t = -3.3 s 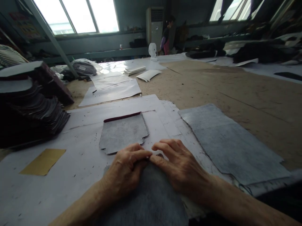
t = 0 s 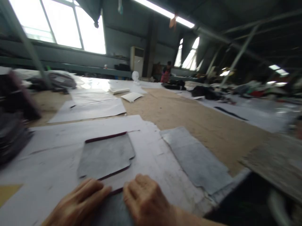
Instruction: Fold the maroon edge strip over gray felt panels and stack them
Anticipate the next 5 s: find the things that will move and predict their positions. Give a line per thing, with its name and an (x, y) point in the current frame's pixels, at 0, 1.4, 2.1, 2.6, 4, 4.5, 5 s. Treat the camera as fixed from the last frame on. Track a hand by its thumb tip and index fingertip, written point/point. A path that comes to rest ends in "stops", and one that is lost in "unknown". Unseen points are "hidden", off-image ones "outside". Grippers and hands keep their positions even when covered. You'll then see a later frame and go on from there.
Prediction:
gray felt panel with maroon backing: (115, 213) outside outside outside (157, 195) (143, 199) (121, 205)
left hand: (99, 204)/(114, 193) (80, 211)/(98, 198) outside/(90, 222) outside/(90, 221) unknown
right hand: (126, 198)/(121, 197) (110, 200)/(103, 204) (107, 203)/(84, 207) (105, 204)/(82, 207) (103, 201)/(108, 211) (138, 205)/(147, 202) (152, 172)/(155, 183)

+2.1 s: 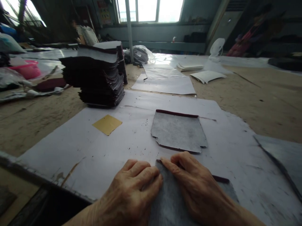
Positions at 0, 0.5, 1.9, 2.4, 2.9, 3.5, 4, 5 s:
gray felt panel with maroon backing: (177, 204) (176, 201) outside (253, 220) (238, 209) (180, 133) (177, 134) (174, 134)
right hand: (179, 175)/(161, 164) (177, 174)/(159, 162) (177, 171)/(180, 182) (221, 207)/(229, 212) (294, 200)/(290, 218) (198, 114)/(198, 117) (193, 116)/(194, 115) (191, 116)/(194, 114)

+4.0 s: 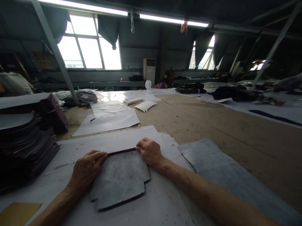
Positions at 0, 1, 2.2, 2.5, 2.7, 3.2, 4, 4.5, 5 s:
gray felt panel with maroon backing: (121, 178) (118, 180) (121, 178) (121, 176) (121, 177) (120, 176) (119, 178) (124, 172) (124, 172)
left hand: (106, 154)/(107, 155) (102, 156)/(103, 156) (103, 156)/(104, 158) (103, 158)/(104, 159) (106, 164)/(106, 164) (102, 153)/(102, 157) (104, 155)/(107, 154) unknown
right hand: (136, 148)/(137, 146) (134, 148)/(136, 145) (135, 151)/(133, 147) (136, 151)/(135, 150) (133, 151)/(135, 151) (132, 146)/(135, 145) (133, 152)/(133, 148) (169, 164)/(166, 162) (209, 182)/(213, 183)

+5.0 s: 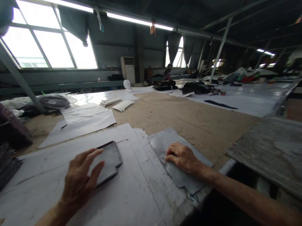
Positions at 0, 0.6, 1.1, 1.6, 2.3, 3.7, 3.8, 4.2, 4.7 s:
gray felt panel with maroon backing: (176, 157) (180, 157) (196, 157) (227, 158) outside outside outside outside outside
left hand: (101, 162)/(101, 151) (162, 168)/(168, 163) (163, 169)/(168, 165) (163, 167)/(163, 159) (99, 204)/(110, 198) (98, 210)/(114, 199) stops
right hand: (166, 157)/(168, 158) (169, 150)/(171, 155) unknown

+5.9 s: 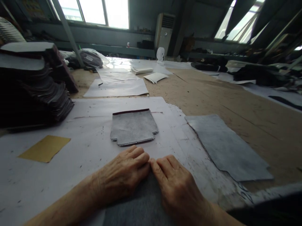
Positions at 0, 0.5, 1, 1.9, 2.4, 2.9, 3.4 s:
gray felt panel with maroon backing: (144, 201) (139, 196) (128, 194) (125, 184) (126, 188) (134, 202) (146, 214)
left hand: (146, 170)/(147, 174) (123, 161)/(138, 161) (124, 165)/(137, 165) (105, 174)/(122, 165) (106, 192)/(122, 176) (103, 192)/(122, 179) (106, 187)/(122, 179)
right hand: (160, 172)/(148, 165) (161, 171)/(145, 160) (145, 169)/(135, 162) (146, 168)/(124, 159) (148, 169)/(121, 160) (152, 159)/(134, 156) (150, 162)/(144, 159)

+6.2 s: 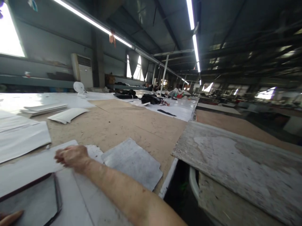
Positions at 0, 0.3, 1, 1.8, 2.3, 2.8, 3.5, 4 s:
gray felt panel with maroon backing: (133, 163) (133, 163) (134, 163) (152, 144) (159, 160) outside outside outside
right hand: (45, 162)/(49, 162) (113, 156)/(114, 158) (132, 177)/(134, 179) (146, 141)/(147, 148) (158, 151)/(159, 157) unknown

